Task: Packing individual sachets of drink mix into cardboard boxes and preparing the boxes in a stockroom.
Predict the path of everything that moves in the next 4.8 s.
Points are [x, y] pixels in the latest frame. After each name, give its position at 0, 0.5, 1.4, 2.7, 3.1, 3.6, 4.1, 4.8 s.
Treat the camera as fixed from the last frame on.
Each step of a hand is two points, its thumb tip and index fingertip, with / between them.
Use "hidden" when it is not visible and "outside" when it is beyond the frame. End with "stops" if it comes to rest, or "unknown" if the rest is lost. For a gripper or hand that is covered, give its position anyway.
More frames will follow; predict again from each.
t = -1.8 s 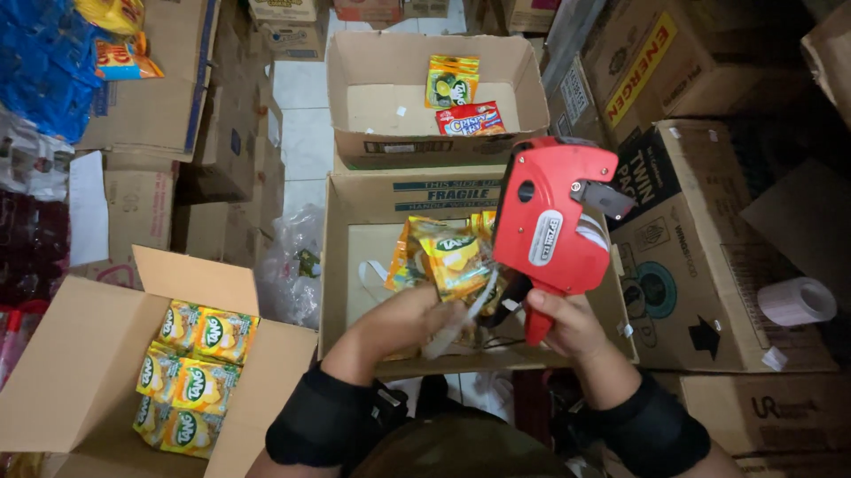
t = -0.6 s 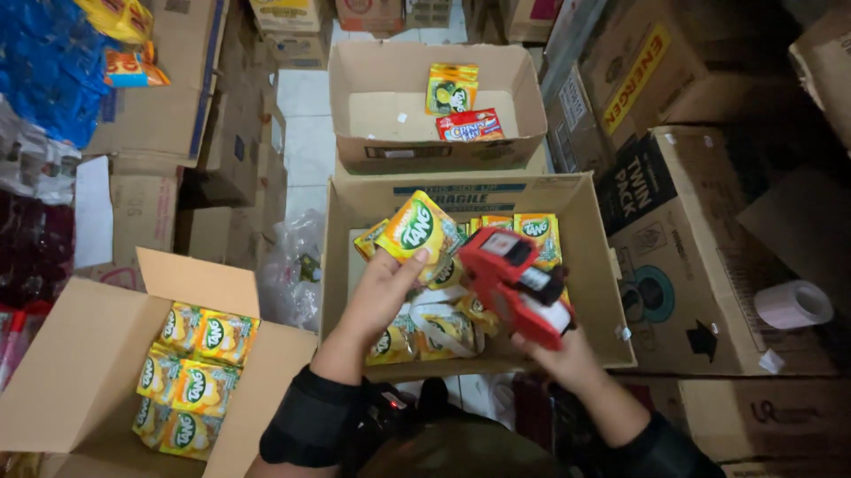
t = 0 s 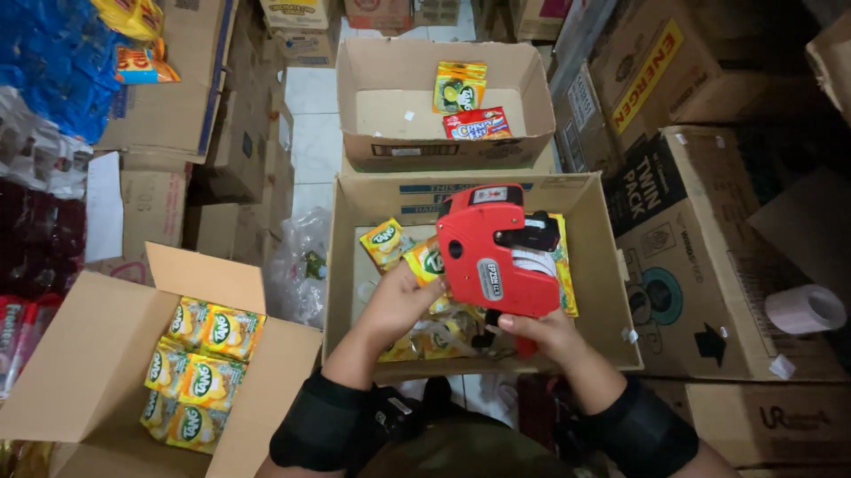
red price label gun: [497, 259] [531, 228] [534, 293] [553, 233] [546, 241] [559, 275] [533, 281] [528, 252]
strip of yellow Tang sachets: [419, 266] [431, 260] [440, 239] [447, 255] [422, 241] [434, 239] [439, 241] [447, 254]
left hand: [447, 279]/[452, 241] [442, 290]/[443, 296] [427, 235]/[425, 210] [458, 277]/[460, 247] [409, 237]/[417, 234] [422, 233]/[427, 212] [443, 244]/[443, 213] [467, 256]/[471, 227]
right hand: [506, 319]/[498, 286] [527, 295]/[515, 252] [537, 341]/[547, 315] [541, 298]/[530, 268] [543, 300]/[534, 283] [552, 333]/[557, 311] [540, 341]/[548, 308] [531, 314]/[521, 280]

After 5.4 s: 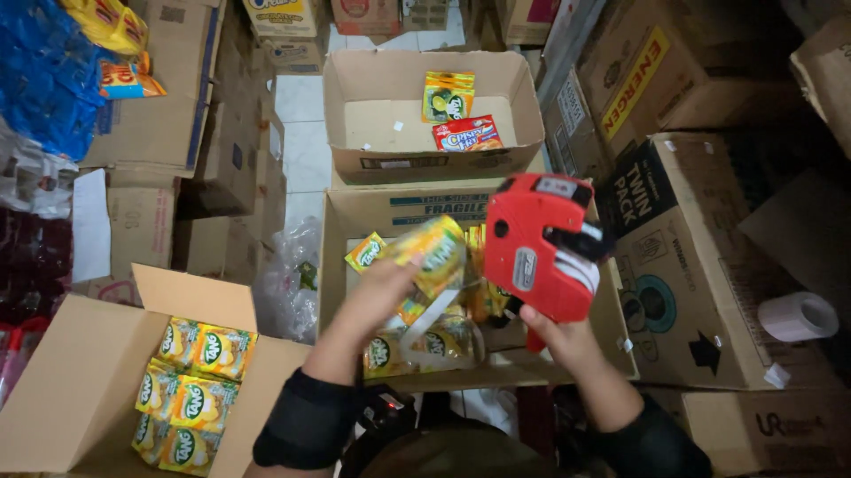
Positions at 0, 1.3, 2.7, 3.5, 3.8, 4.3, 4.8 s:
red price label gun: [543, 252] [530, 275] [530, 285] [542, 267] [527, 262] [550, 256] [575, 281]
strip of yellow Tang sachets: [428, 260] [431, 266] [400, 250] [435, 275] [440, 277] [417, 281] [409, 256]
left hand: [421, 260]/[433, 261] [454, 290]/[447, 246] [403, 270]/[398, 232] [456, 294]/[448, 253] [461, 298]/[453, 258] [427, 296]/[432, 299] [397, 258]/[414, 248]
right hand: [529, 311]/[530, 286] [524, 337]/[522, 304] [531, 344]/[534, 327] [534, 327]/[522, 300] [526, 323]/[513, 285] [536, 318]/[529, 295] [563, 333]/[565, 316]

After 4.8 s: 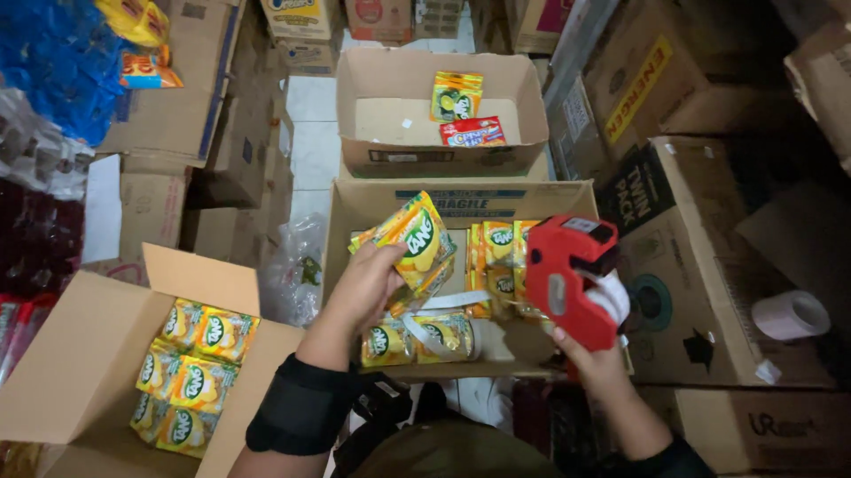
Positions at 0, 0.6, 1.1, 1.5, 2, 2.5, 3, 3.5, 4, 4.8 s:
red price label gun: [574, 279] [552, 291] [511, 276] [489, 231] [462, 249] [493, 306] [519, 273] [441, 385] stops
strip of yellow Tang sachets: [412, 247] [423, 256] [424, 270] [417, 275] [402, 255] [413, 240] [413, 254] [435, 272] [387, 266] [422, 289]
left hand: [400, 248]/[418, 240] [447, 277]/[444, 242] [452, 286]/[455, 254] [426, 322]/[441, 290] [392, 267]/[403, 276] [407, 239]/[425, 256] [432, 284]/[428, 249] [445, 346]/[442, 316] [380, 281]/[374, 258] [377, 286]/[377, 261]
right hand: [561, 330]/[565, 314] [544, 349]/[549, 322] [517, 341]/[508, 305] [508, 304]/[501, 270] [490, 309]/[499, 278] [507, 352]/[518, 318] [530, 307]/[557, 278] [462, 248]/[450, 245] [410, 250]/[418, 220] [433, 269]/[418, 250]

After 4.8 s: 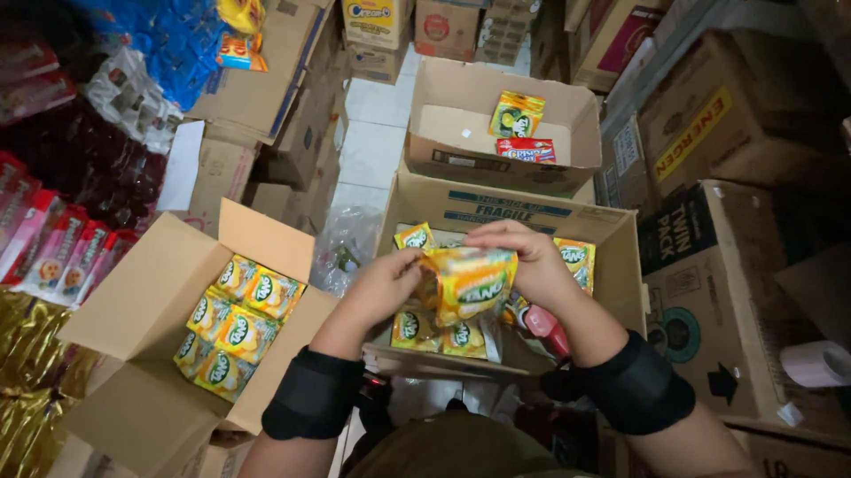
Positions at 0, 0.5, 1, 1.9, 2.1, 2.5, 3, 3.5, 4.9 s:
strip of yellow Tang sachets: [465, 283] [455, 258] [397, 228] [290, 282] [322, 262] [381, 264] [337, 259] [324, 262] [331, 252]
left hand: [421, 274]/[424, 251] [444, 251]/[441, 224] [392, 243]/[390, 224] [213, 292]/[202, 275] [259, 269]/[252, 254] [313, 248]/[311, 229] [297, 261]/[288, 248] [300, 269]/[293, 253] [302, 259]/[301, 247]
right hand: [482, 265]/[471, 243] [504, 250]/[487, 234] [440, 251]/[445, 206] [461, 263]/[460, 258] [481, 233]/[478, 228] [536, 286]/[507, 262] [442, 261]/[436, 248] [443, 276]/[434, 252] [434, 268]/[429, 238]

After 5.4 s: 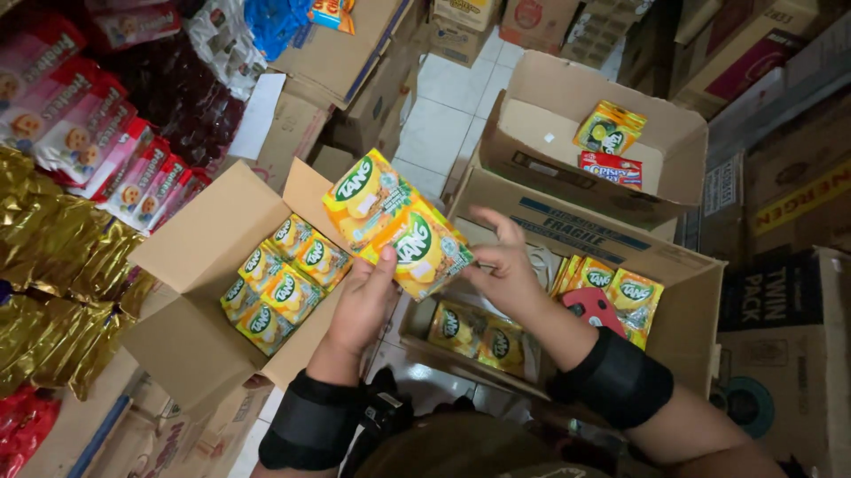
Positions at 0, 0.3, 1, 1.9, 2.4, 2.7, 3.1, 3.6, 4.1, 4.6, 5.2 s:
strip of yellow Tang sachets: [396, 226] [428, 273] [523, 340] [368, 295] [283, 296] [261, 302] [259, 291] [255, 298] stops
left hand: [384, 248]/[398, 225] [395, 238]/[407, 216] [495, 295]/[468, 227] [377, 302]/[301, 261] [277, 354]/[267, 341] [264, 356]/[264, 331] [273, 370]/[279, 337] [261, 348]/[275, 328] [419, 321]/[436, 301] [545, 297]/[543, 290] [511, 280]/[510, 280]
right hand: [456, 265]/[465, 257] [461, 290]/[479, 256] [539, 258]/[527, 242] [414, 333]/[409, 269] [313, 297]/[321, 271] [298, 320]/[291, 304] [287, 343]/[289, 332] [297, 345]/[289, 344] [548, 329]/[547, 309] [569, 382]/[600, 350] [571, 369]/[585, 351]

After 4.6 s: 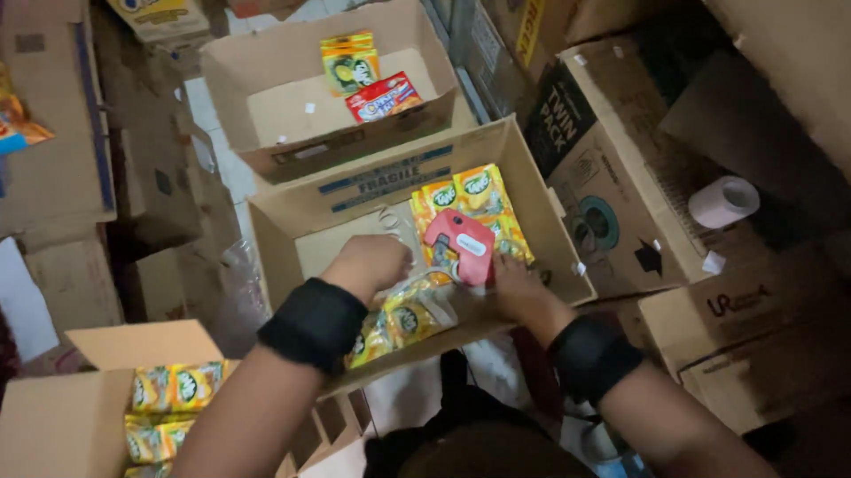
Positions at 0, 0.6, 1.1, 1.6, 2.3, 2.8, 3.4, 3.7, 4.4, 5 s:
red price label gun: [463, 247] [459, 251] [558, 220] [538, 218] [524, 217] [531, 214] [530, 218] [508, 232] [463, 217] [415, 212]
strip of yellow Tang sachets: [396, 325] [396, 325] [396, 325] [411, 319] [378, 253] [387, 292] [376, 260] [354, 250] [315, 275] [335, 286]
left hand: [405, 272]/[403, 265] [385, 262]/[387, 260] [412, 286]/[427, 275] [413, 293]/[398, 296] [446, 296]/[447, 289] [374, 255]/[372, 257] [375, 246]/[357, 236] [342, 219]/[338, 212] [359, 234]/[349, 208] [380, 260]/[389, 244]
right hand: [492, 303]/[497, 258] [479, 300]/[481, 274] [537, 279]/[541, 258] [521, 284]/[527, 259] [517, 282]/[520, 260] [519, 280]/[526, 257] [518, 281]/[536, 247] [517, 290]/[523, 274] [483, 284]/[486, 266] [451, 278]/[422, 246]

